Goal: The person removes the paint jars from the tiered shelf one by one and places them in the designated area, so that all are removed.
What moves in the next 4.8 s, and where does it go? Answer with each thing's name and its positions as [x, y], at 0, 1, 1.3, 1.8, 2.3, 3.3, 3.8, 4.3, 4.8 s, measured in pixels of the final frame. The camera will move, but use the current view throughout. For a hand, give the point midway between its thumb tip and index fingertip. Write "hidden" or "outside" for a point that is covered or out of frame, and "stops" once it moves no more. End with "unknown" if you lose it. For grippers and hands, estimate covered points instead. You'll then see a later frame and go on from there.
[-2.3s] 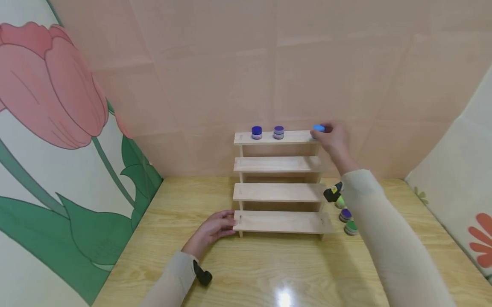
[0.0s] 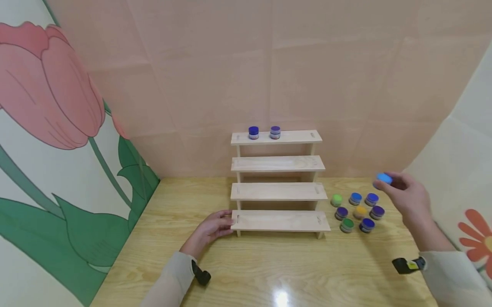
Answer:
light blue lidded paint jar: [383, 181] [392, 205] [394, 212] [392, 218] [392, 223] stops
right hand: [389, 178] [398, 201] [402, 208] [401, 215] [401, 219] [403, 208] [378, 171] [348, 150] [326, 139]

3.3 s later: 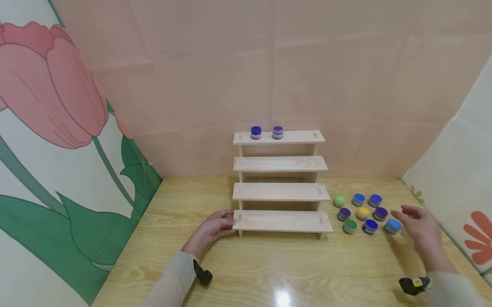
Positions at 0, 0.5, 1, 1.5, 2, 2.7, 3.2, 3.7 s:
right hand: [407, 209] [382, 172] [351, 151] [328, 139] [312, 133] [297, 129] [291, 129] [286, 129]

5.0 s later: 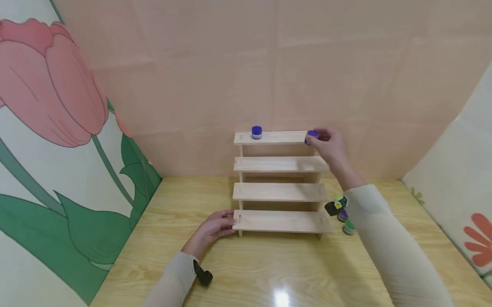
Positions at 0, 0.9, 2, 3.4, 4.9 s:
purple lidded paint jar: [311, 137] [342, 164] [366, 201] [358, 240] [356, 247]
right hand: [320, 133] [350, 159] [374, 200] [365, 239] [350, 199]

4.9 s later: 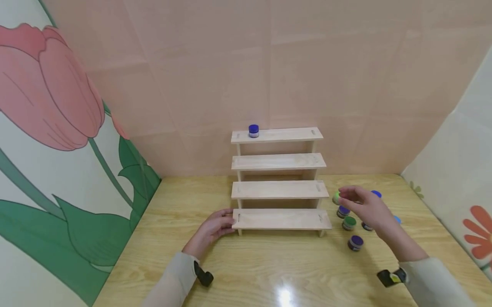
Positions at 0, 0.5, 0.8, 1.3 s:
right hand: [348, 195] [326, 165] [312, 152] [286, 132]

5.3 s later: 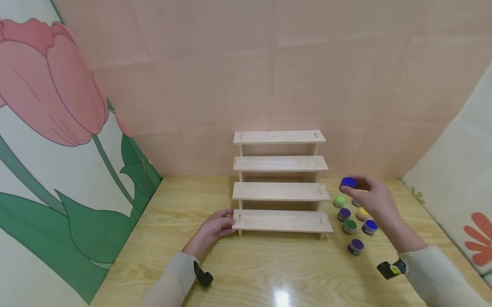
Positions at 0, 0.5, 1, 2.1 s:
dark blue lidded paint jar: [347, 185] [366, 205] [375, 225] [377, 242]
right hand: [354, 182] [373, 201] [383, 221] [384, 236]

